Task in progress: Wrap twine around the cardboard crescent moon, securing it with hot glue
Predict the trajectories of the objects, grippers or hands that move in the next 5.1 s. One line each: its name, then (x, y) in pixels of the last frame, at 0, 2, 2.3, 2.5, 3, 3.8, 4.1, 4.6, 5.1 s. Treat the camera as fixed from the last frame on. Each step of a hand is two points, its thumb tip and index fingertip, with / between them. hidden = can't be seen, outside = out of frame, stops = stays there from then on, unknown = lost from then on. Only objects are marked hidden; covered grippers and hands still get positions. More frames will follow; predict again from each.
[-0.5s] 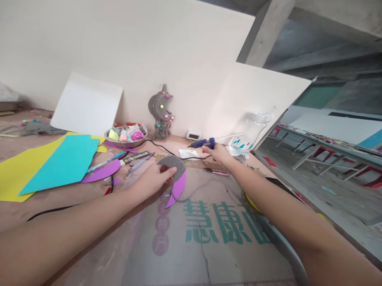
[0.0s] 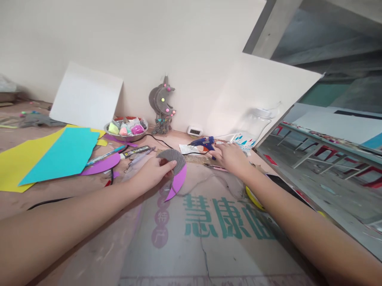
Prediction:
purple crescent moon partly wrapped in twine: (178, 166) (180, 170) (181, 169) (179, 169) (179, 169) (180, 171) (181, 172) (180, 171) (182, 175)
gray twine strand: (206, 180) (206, 180) (206, 180) (206, 180) (186, 184) (185, 185) (184, 186) (189, 179) (190, 176)
left hand: (177, 162)/(172, 172) (180, 165)/(170, 178) (181, 166)/(172, 179) (178, 164)/(172, 176) (178, 165)/(172, 175) (179, 167)/(173, 177) (180, 170)/(173, 180) (178, 166)/(172, 175) (180, 170)/(175, 178)

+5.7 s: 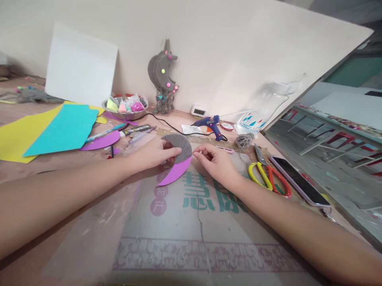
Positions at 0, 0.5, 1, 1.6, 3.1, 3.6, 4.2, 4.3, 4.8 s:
purple crescent moon partly wrapped in twine: (184, 153) (185, 154) (186, 154) (184, 147) (189, 150) (188, 150) stops
pink thread snips: (225, 149) (225, 149) (225, 149) (225, 149) (225, 149) (225, 149) (225, 149) (217, 146) (222, 136)
gray twine strand: (193, 154) (193, 154) (194, 153) (196, 149) (198, 149) (198, 149) (206, 157) stops
left hand: (182, 151)/(176, 159) (183, 152)/(174, 161) (184, 153)/(176, 161) (182, 142)/(176, 151) (187, 152)/(178, 163) (187, 152)/(179, 161) (184, 147)/(173, 155) stops
right hand: (196, 154)/(195, 156) (196, 153)/(195, 156) (196, 153)/(195, 156) (200, 149)/(200, 156) (195, 151)/(198, 161) (191, 157)/(190, 162) (216, 144)/(216, 146) (218, 148)/(216, 147) (227, 139)/(220, 137)

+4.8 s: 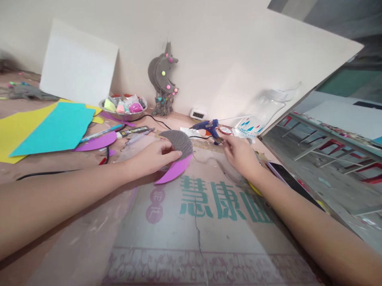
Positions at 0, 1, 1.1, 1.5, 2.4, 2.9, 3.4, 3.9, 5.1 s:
pink thread snips: (220, 141) (196, 164) stops
right hand: (225, 144)/(219, 141) (198, 166)/(197, 160) stops

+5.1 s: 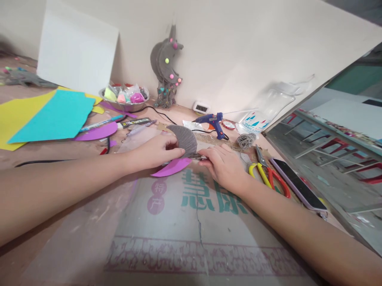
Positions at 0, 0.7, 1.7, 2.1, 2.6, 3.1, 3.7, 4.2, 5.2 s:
pink thread snips: (200, 156) (193, 181) (198, 184) stops
left hand: (185, 150)/(173, 156) (187, 144)/(173, 152) (190, 152)/(174, 158) (189, 147)/(174, 155) (193, 155)/(181, 161) (194, 154)/(181, 162) (192, 153)/(180, 162) stops
right hand: (199, 162)/(200, 155) (198, 179)/(196, 167) (201, 154)/(199, 157) (204, 152)/(203, 152) (191, 159)/(191, 163) (192, 160)/(190, 164) (192, 160)/(189, 164) (195, 161)/(191, 164) (192, 161)/(190, 165)

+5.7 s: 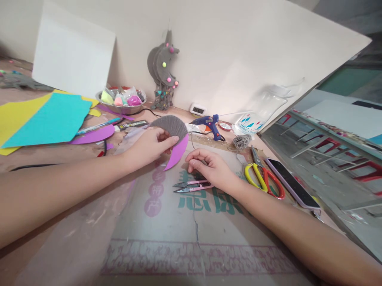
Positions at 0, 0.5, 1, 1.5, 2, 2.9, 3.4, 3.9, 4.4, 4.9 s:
purple crescent moon partly wrapped in twine: (180, 134) (181, 136) (182, 137) (183, 137) (183, 138) (181, 135) (182, 138) (183, 139) (190, 150) (190, 151)
pink thread snips: (193, 186) (193, 186) (193, 186) (193, 186) (193, 174) (193, 162) stops
gray twine strand: (193, 144) (193, 145) (193, 146) (199, 152) (199, 152) (199, 152) (198, 152) (198, 153) (200, 156) (198, 157)
left hand: (180, 138)/(170, 149) (182, 140)/(171, 151) (183, 141)/(171, 151) (183, 142)/(171, 152) (183, 143)/(171, 154) (181, 140)/(170, 148) (182, 141)/(171, 150) (183, 143)/(172, 153) (186, 151)/(175, 159) (187, 153)/(175, 161)
right hand: (189, 161)/(188, 162) (193, 156)/(193, 167) (202, 165)/(202, 170) (199, 168)/(201, 167) (205, 177)/(200, 178) (223, 163)/(232, 183) (210, 158)/(222, 177) (206, 162)/(211, 174) (194, 160)/(193, 164) (198, 155)/(196, 157)

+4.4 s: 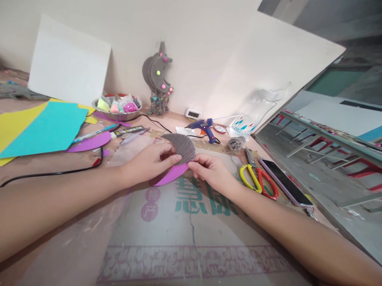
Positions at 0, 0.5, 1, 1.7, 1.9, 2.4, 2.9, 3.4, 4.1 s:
purple crescent moon partly wrapped in twine: (185, 154) (185, 155) (185, 156) (185, 152) (179, 150) (177, 141) (171, 136) (176, 142) (182, 143)
gray twine strand: (195, 159) (193, 160) (194, 160) (199, 158) (194, 161) (193, 138) (196, 152) (187, 160) (173, 172)
left hand: (181, 155)/(171, 164) (182, 157)/(171, 165) (182, 158)/(170, 166) (184, 161)/(182, 159) (181, 160)/(186, 156) (177, 145)/(174, 155) (172, 138)/(171, 145) (180, 153)/(182, 148) (179, 155)/(175, 162)
right hand: (189, 164)/(188, 168) (193, 158)/(191, 160) (193, 158)/(191, 161) (189, 167)/(190, 167) (186, 171)/(189, 167) (200, 154)/(199, 145) (201, 157)/(198, 141) (203, 148)/(202, 140) (199, 152)/(199, 158)

